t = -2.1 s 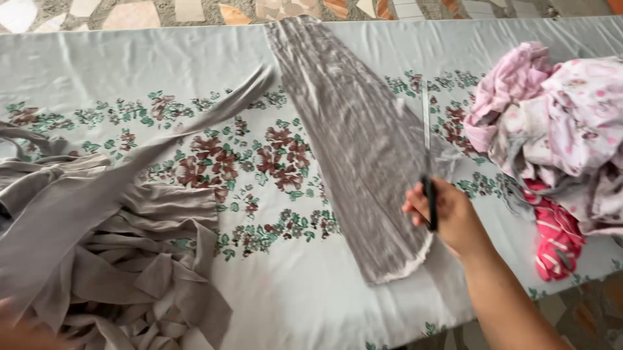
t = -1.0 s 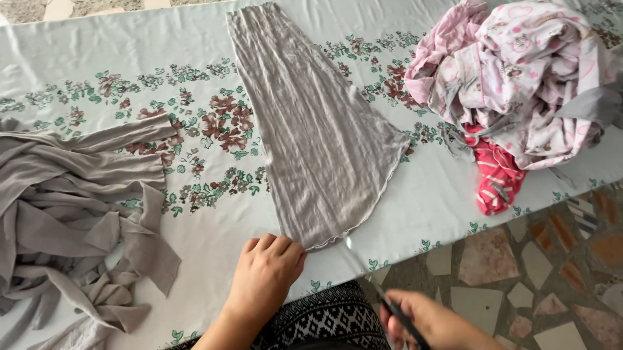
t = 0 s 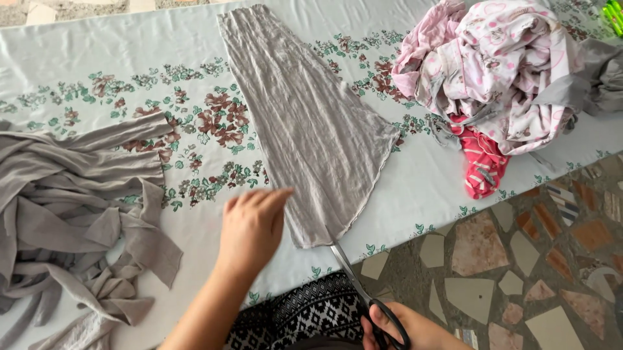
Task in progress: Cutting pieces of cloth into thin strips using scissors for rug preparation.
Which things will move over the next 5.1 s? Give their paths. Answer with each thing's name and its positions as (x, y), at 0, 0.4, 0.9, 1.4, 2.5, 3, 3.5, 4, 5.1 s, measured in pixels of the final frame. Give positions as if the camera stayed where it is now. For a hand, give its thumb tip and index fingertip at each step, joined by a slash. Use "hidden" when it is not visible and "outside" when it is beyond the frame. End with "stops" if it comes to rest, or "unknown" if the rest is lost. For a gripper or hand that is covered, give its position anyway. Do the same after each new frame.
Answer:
black-handled scissors: (362, 295) (367, 300) (374, 294) (348, 130) (301, 99) (343, 207) (314, 261) stops
tapered grey cloth piece: (307, 128) (307, 128) (315, 124) (309, 140) (250, 109) (257, 116) (249, 111) (252, 116) (246, 113)
left hand: (279, 202)/(289, 189) (322, 218)/(319, 208) (308, 229)/(311, 227) (290, 112)/(276, 91) (290, 202)/(291, 168) (293, 223)/(281, 217) (274, 215)/(271, 211) (270, 238)/(271, 214) (286, 247)/(277, 218)
right hand: (374, 307)/(370, 331) (377, 317)/(373, 339) (387, 322)/(380, 329) (341, 147)/(354, 132) (309, 127)/(316, 113) (341, 217)/(340, 230) (321, 271)/(318, 305) (314, 259)/(308, 296) (316, 265)/(323, 298)

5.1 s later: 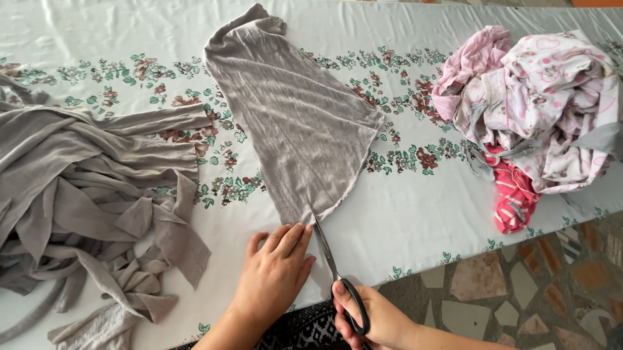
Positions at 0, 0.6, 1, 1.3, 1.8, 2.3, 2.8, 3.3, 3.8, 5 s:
black-handled scissors: (335, 273) (328, 252) (324, 232) (321, 232) (326, 233) (320, 236) (318, 227) (308, 208) (314, 225) (307, 233)
tapered grey cloth piece: (295, 119) (295, 119) (295, 118) (289, 116) (295, 118) (297, 131) (301, 137) (305, 139) (304, 142) (322, 152)
left hand: (312, 258)/(306, 227) (312, 259)/(306, 227) (310, 260)/(307, 227) (308, 257)/(309, 225) (321, 257)/(313, 222) (322, 280)/(317, 259) (322, 296)/(320, 270) (324, 306)/(328, 269) (297, 215)/(296, 226) (319, 128)/(327, 127)
right hand: (339, 279)/(342, 313) (333, 255)/(336, 289) (330, 234)/(326, 273) (326, 233)/(330, 267) (335, 230)/(331, 275) (326, 238)/(328, 273) (324, 225)/(326, 259) (314, 207)/(315, 244) (310, 223)/(314, 252) (309, 236)/(308, 267)

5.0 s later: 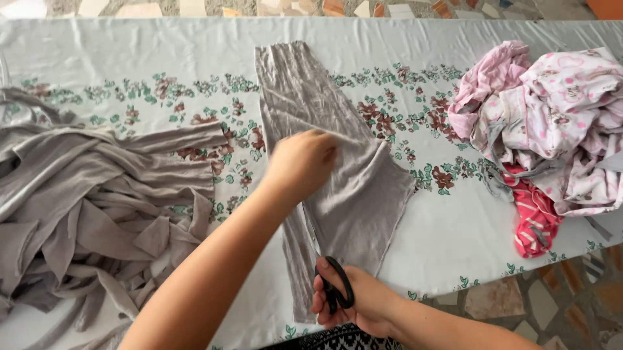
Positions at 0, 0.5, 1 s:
left hand: (333, 150)/(341, 148) (330, 341)/(330, 300) (330, 343)/(331, 300)
right hand: (322, 259)/(320, 290) (339, 246)/(331, 289) (336, 253)/(330, 288)

